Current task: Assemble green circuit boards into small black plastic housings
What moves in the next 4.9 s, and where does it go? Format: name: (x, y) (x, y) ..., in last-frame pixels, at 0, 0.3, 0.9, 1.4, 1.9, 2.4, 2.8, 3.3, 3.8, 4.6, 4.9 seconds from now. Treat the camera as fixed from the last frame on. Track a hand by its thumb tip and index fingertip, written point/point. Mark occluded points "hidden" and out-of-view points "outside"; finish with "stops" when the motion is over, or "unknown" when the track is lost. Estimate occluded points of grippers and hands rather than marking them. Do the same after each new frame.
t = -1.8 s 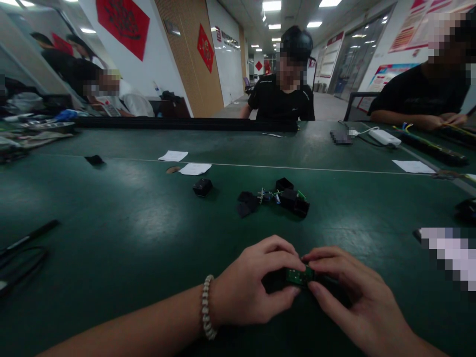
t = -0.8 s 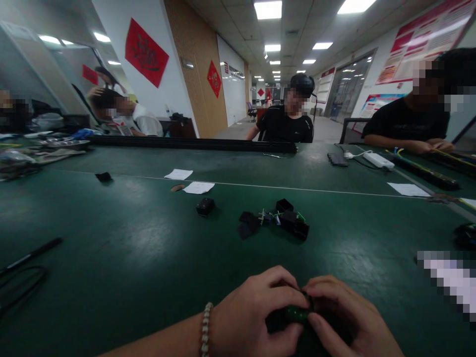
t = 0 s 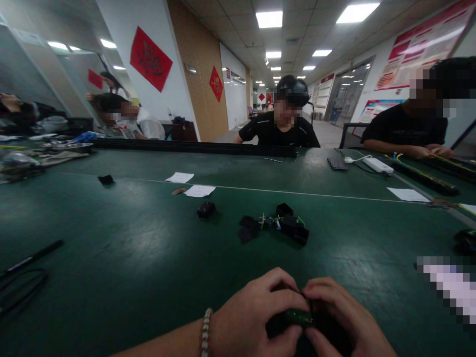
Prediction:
green circuit board in black housing: (300, 316) (300, 317) (301, 318) (300, 315) (301, 313) (302, 314) (301, 312) (300, 315) (299, 319) (301, 303) (303, 304)
left hand: (294, 337)/(314, 317) (296, 337)/(316, 318) (296, 337)/(316, 319) (297, 337)/(312, 316) (297, 335)/(308, 317) (297, 337)/(307, 319) (297, 337)/(307, 317) (295, 339)/(306, 321) (293, 342)/(304, 322) (291, 316)/(300, 299) (291, 310)/(299, 303)
right hand: (317, 325)/(303, 301) (318, 325)/(305, 306) (318, 327)/(305, 308) (317, 326)/(305, 307) (319, 326)/(307, 307) (319, 324)/(307, 305) (318, 326)/(306, 307) (317, 328)/(305, 309) (318, 329)/(304, 313) (316, 318)/(307, 300) (317, 319)/(307, 301)

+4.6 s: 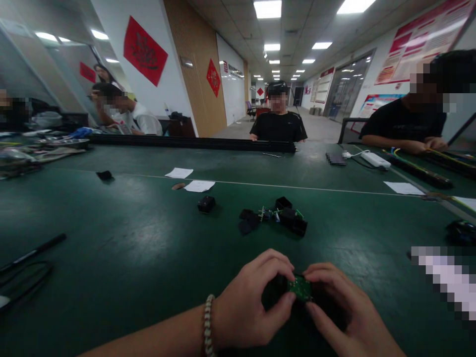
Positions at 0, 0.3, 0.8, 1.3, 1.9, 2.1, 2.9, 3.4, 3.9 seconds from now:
left hand: (289, 302)/(298, 286) (289, 296)/(297, 290) (287, 291)/(293, 292) (286, 296)/(292, 294) (287, 294)/(292, 292) (290, 299)/(296, 285) (289, 303)/(297, 284) (289, 305)/(302, 288) (290, 308)/(307, 292)

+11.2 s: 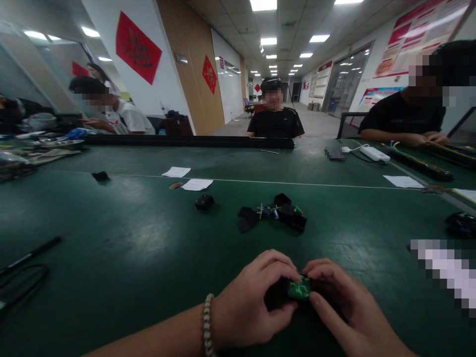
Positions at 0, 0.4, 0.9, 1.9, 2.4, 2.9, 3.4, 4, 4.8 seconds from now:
left hand: (291, 309)/(304, 283) (290, 303)/(301, 279) (272, 273)/(287, 270) (273, 279)/(290, 278) (273, 279)/(287, 277) (274, 282)/(285, 282) (271, 278)/(285, 278) (275, 279)/(285, 281) (273, 279)/(284, 277)
right hand: (313, 293)/(306, 283) (312, 298)/(301, 275) (312, 294)/(301, 273) (312, 298)/(300, 277) stops

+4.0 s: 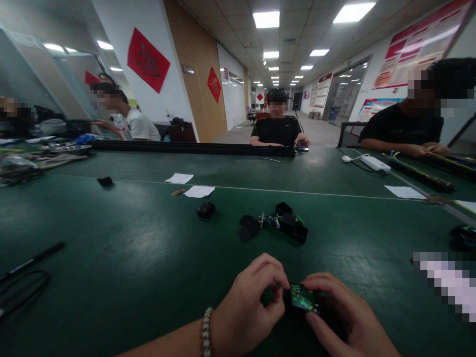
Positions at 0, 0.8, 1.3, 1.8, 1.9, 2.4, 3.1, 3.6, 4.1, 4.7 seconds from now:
left hand: (276, 291)/(287, 294) (274, 292)/(286, 289) (271, 290)/(284, 291) (265, 289)/(287, 291) (264, 291)/(287, 292) (267, 291)/(289, 294) (269, 290)/(290, 295) (272, 297)/(291, 297) (278, 297)/(290, 298) (277, 293)/(287, 296)

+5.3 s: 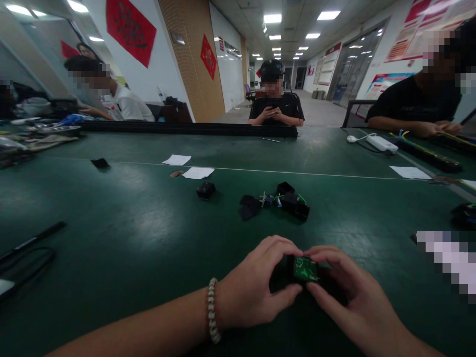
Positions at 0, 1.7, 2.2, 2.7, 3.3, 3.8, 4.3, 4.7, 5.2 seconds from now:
left hand: (297, 292)/(306, 257) (292, 286)/(301, 266) (299, 295)/(302, 268) (299, 294)/(306, 268) (292, 287)/(303, 270) (291, 288)/(305, 270) (290, 290)/(303, 275) (291, 286)/(303, 271) (292, 287)/(301, 268)

